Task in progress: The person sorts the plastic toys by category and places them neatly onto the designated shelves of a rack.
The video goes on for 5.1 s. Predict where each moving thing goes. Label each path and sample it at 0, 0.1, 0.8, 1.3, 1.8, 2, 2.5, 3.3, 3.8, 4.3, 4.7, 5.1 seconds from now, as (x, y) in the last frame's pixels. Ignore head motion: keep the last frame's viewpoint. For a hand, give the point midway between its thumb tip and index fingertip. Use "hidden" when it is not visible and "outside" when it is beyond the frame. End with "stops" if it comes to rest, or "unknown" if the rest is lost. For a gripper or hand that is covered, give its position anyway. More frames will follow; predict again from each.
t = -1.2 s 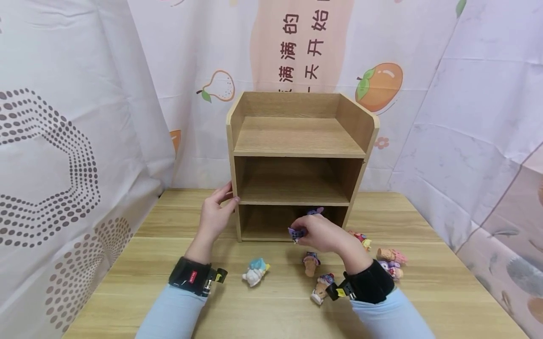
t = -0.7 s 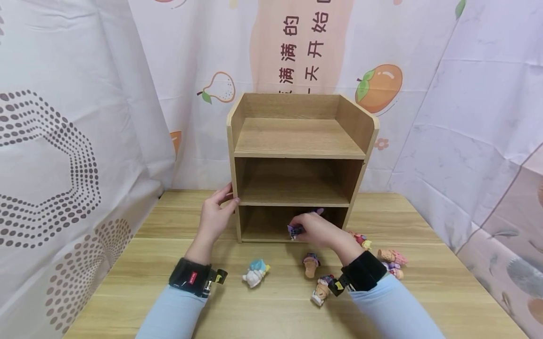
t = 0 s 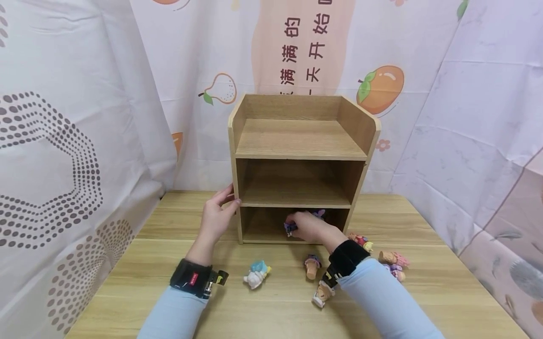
right hand: (293, 232) (293, 231) (292, 231) (291, 229) (290, 230) (291, 229) (294, 227) (312, 228) (339, 226) (361, 224) (374, 228) (380, 244)

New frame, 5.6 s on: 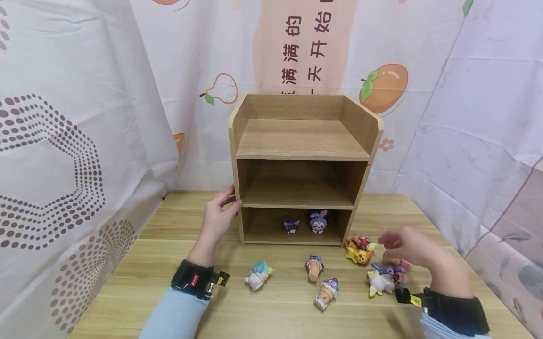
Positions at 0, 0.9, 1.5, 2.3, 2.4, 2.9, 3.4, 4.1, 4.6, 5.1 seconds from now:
purple rabbit figurine with pink base: (391, 273) (391, 273) (388, 272) (386, 271) (385, 270) (381, 266) (380, 261) (381, 251) (378, 245) (373, 242)
right hand: (389, 253) (394, 267) (393, 273) (393, 274) (393, 274) (391, 269) (388, 266) (386, 256) (382, 250) (377, 245)

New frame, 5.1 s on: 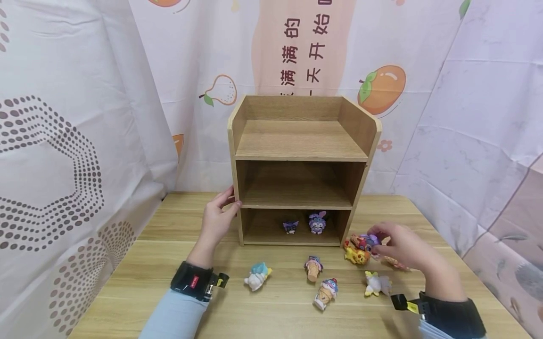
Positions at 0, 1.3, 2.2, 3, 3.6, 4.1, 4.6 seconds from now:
purple rabbit figurine with pink base: (372, 242) (358, 236) (334, 235) (309, 234) (294, 235) (282, 236) (274, 238)
right hand: (376, 246) (362, 237) (339, 235) (311, 236) (295, 237) (283, 237) (276, 239)

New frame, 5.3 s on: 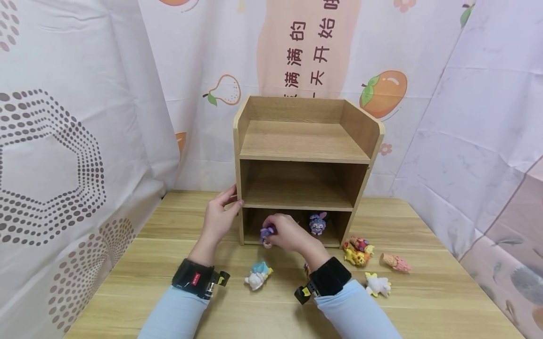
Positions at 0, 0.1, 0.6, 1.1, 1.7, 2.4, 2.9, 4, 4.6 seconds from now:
purple rabbit figurine with pink base: (267, 235) (266, 234) (262, 229) (260, 226) stops
right hand: (269, 236) (268, 235) (266, 229) (263, 226) (263, 223) (263, 217) (264, 215) (267, 215) (275, 224)

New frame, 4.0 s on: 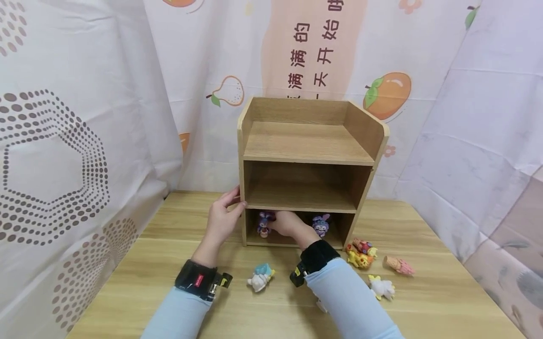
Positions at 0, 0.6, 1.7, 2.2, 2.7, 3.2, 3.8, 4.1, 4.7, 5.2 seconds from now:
right hand: (269, 216) (278, 226) (303, 230) (330, 227) (350, 224) (365, 224) (377, 234) (380, 242) (376, 253) (372, 260)

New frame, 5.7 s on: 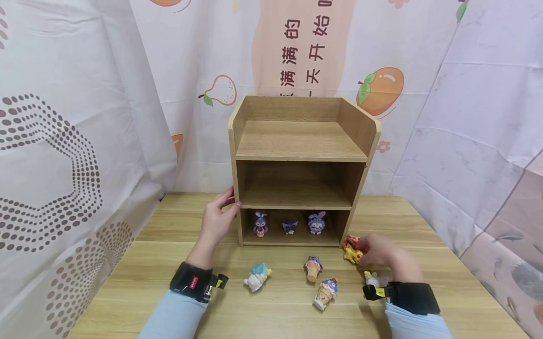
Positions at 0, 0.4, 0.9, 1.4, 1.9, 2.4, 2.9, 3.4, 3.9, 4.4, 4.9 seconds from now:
yellow and orange Pikachu figurine: (354, 253) (353, 253) (353, 252) (356, 249) (360, 243) (365, 237) (369, 231) (373, 226) (374, 221) (372, 214) (365, 208)
right hand: (365, 259) (363, 261) (363, 261) (363, 255) (364, 249) (368, 243) (371, 237) (373, 233) (374, 227) (375, 222) (369, 213)

